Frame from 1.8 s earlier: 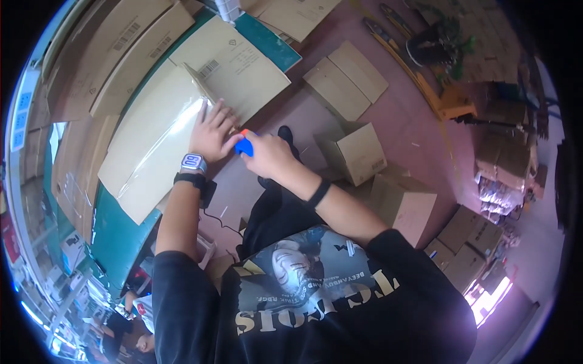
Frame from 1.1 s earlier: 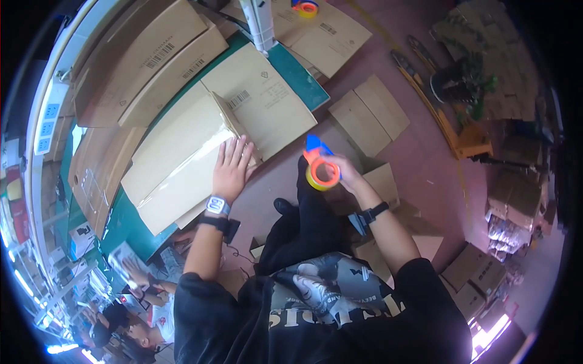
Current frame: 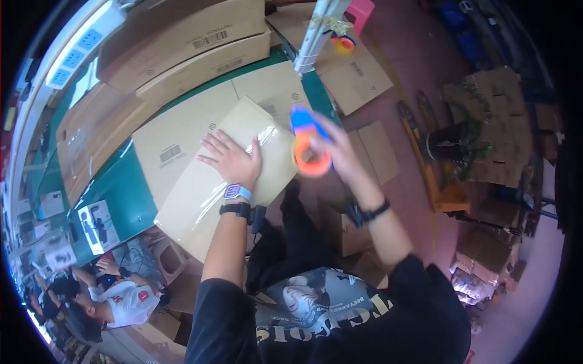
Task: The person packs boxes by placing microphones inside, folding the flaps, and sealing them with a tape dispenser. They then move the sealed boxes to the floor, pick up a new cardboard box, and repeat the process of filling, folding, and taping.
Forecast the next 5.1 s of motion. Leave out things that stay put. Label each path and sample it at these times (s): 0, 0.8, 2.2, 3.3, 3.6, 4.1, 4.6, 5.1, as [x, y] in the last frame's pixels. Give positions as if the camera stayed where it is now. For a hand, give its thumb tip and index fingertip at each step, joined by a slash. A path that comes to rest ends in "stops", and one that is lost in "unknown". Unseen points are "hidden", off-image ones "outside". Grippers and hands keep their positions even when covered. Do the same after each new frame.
taped cardboard box: [228, 180] [276, 185] [291, 182] [212, 189] [238, 182] [349, 161] [433, 180] [400, 153]
blue and orange tape dispenser: [310, 146] [323, 125] [385, 176] [281, 171] [289, 162] [386, 156] [451, 199] [414, 152]
left hand: [256, 137]/[215, 131] [287, 149]/[250, 137] [301, 110]/[291, 103] [171, 218]/[166, 214] [157, 199]/[156, 204] [272, 145]/[252, 160] [419, 165]/[410, 161] [373, 158]/[372, 159]
right hand: [314, 144]/[311, 122] [318, 121]/[313, 109] [388, 175]/[385, 162] [291, 173]/[291, 159] [292, 165]/[298, 156] [391, 162]/[390, 147] [453, 199]/[449, 196] [416, 152]/[415, 151]

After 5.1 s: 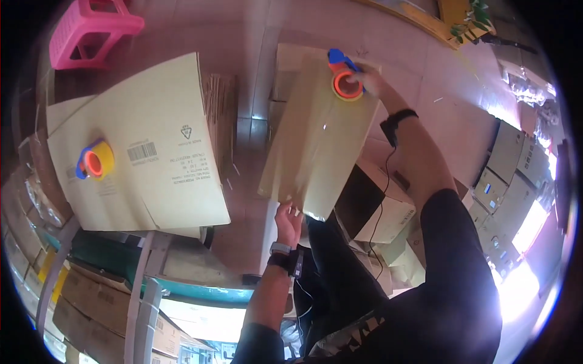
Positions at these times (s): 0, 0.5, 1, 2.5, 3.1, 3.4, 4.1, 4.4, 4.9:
taped cardboard box: [321, 132] [302, 132] [302, 132] hidden hidden hidden hidden hidden hidden
blue and orange tape dispenser: [345, 77] [296, 163] [323, 258] [221, 332] [257, 343] [258, 333] [225, 314] [211, 283] [213, 257]
open cardboard box: hidden hidden hidden [318, 292] [327, 269] [324, 273] [319, 284] [318, 340] outside
left hand: [289, 203]/[289, 201] [346, 255]/[345, 248] [259, 338]/[252, 337] [318, 313]/[319, 306] [306, 293]/[309, 285] [311, 293]/[317, 284] [326, 300]/[327, 298] [324, 355]/[320, 357] outside
right hand: [348, 79]/[345, 68] [311, 160]/[316, 156] [347, 268]/[342, 260] [230, 339]/[229, 332] [264, 350]/[261, 345] [264, 343]/[261, 335] [232, 326]/[226, 316] [216, 295]/[206, 285] [221, 270]/[206, 257]

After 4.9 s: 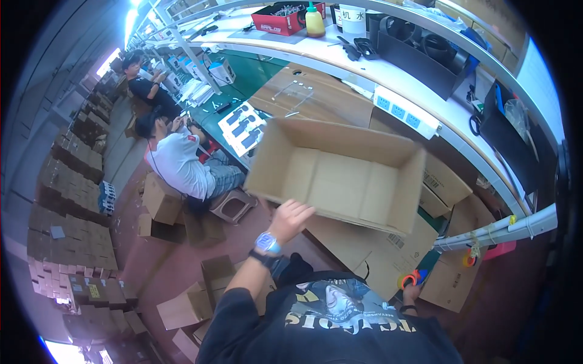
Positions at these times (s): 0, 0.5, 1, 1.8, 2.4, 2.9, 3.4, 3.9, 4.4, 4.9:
bunch of three microphone boxes: [243, 129] [243, 129] [238, 126] [241, 109] [357, 159] [339, 178] [330, 198] [342, 172] [348, 185] [348, 183]
left hand: [305, 216]/[315, 208] [248, 157]/[236, 151] [224, 131]/[215, 137] [213, 113]/[213, 115] [282, 156]/[286, 146] [281, 182]/[282, 178] [299, 186]/[298, 174] [295, 183]/[300, 176] [303, 160]/[301, 156] [327, 153]/[327, 142]
right hand: [410, 281]/[421, 282] [361, 270]/[365, 271] [245, 150]/[260, 155] [241, 136]/[273, 132] [358, 227]/[388, 220] [350, 235]/[372, 227] [363, 217]/[369, 214] [359, 172]/[368, 158] [331, 146]/[353, 147] [333, 148]/[357, 150]

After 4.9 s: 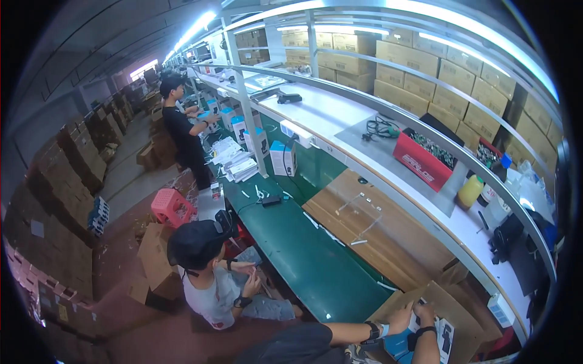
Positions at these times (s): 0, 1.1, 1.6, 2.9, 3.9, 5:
bunch of three microphone boxes: [421, 339] [419, 339] [426, 327] [430, 333] [422, 343] [409, 328]
left hand: [409, 312]/[410, 300] [409, 312]/[407, 305] [407, 309]/[406, 301] [412, 314]/[410, 310] [407, 314]/[408, 308] [392, 312]/[389, 315]
right hand: [412, 304]/[429, 303] [411, 318]/[425, 311] [415, 323]/[437, 319] [418, 332]/[437, 325] [429, 359]/[456, 354] outside/[410, 363]

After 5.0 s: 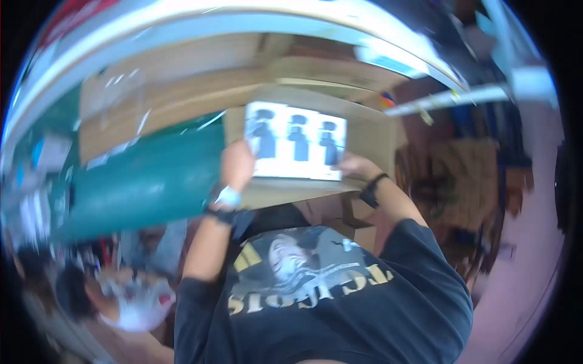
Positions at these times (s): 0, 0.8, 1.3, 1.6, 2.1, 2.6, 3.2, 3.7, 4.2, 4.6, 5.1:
open cardboard box: [314, 146] [322, 154] [331, 162] [336, 160] [328, 148] [323, 140] [322, 147] [327, 145] stops
bunch of three microphone boxes: [295, 141] [310, 168] stops
left hand: [255, 145]/[256, 148] [228, 175]/[221, 177] [238, 170]/[231, 162] [248, 166]/[238, 158] [260, 151]/[244, 147] [262, 149]/[254, 143] [261, 146]/[256, 138] [261, 144]/[256, 138] [261, 144]/[258, 139] [262, 146]/[259, 142] [272, 141]/[266, 133]
right hand: [338, 171]/[335, 164] [350, 168]/[350, 148] [371, 155]/[372, 149] [384, 142]/[386, 138] [377, 129]/[382, 117] [379, 135]/[378, 128] [381, 141]/[383, 134] stops

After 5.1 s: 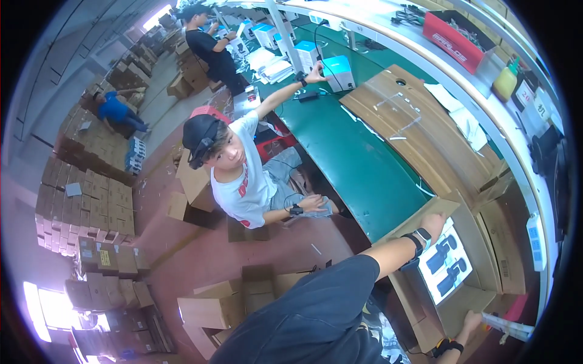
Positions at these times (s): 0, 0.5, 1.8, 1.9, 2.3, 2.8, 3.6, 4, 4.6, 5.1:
open cardboard box: [446, 271] [447, 267] [445, 267] [446, 266] [447, 265] [447, 267] [440, 266] [440, 266] [453, 274] [458, 277]
single microphone box: [338, 74] [338, 74] [338, 74] [338, 74] [338, 74] [338, 74] [338, 74] [359, 172] [404, 212] [421, 252]
left hand: [436, 223]/[438, 216] [433, 217]/[436, 208] [432, 214]/[435, 210] [432, 214]/[435, 209] [432, 215]/[436, 207] [432, 215]/[434, 211] [413, 189]/[405, 182] [364, 181]/[373, 158] [449, 260]/[449, 225] [465, 289]/[468, 256]
right hand: [471, 310]/[475, 309] [471, 310]/[474, 309] [472, 310]/[475, 309] [472, 309]/[474, 311] [472, 307]/[474, 309] [470, 309]/[475, 308] [468, 308]/[473, 310] [464, 304]/[469, 306] [464, 301]/[470, 300] [475, 294]/[473, 295]

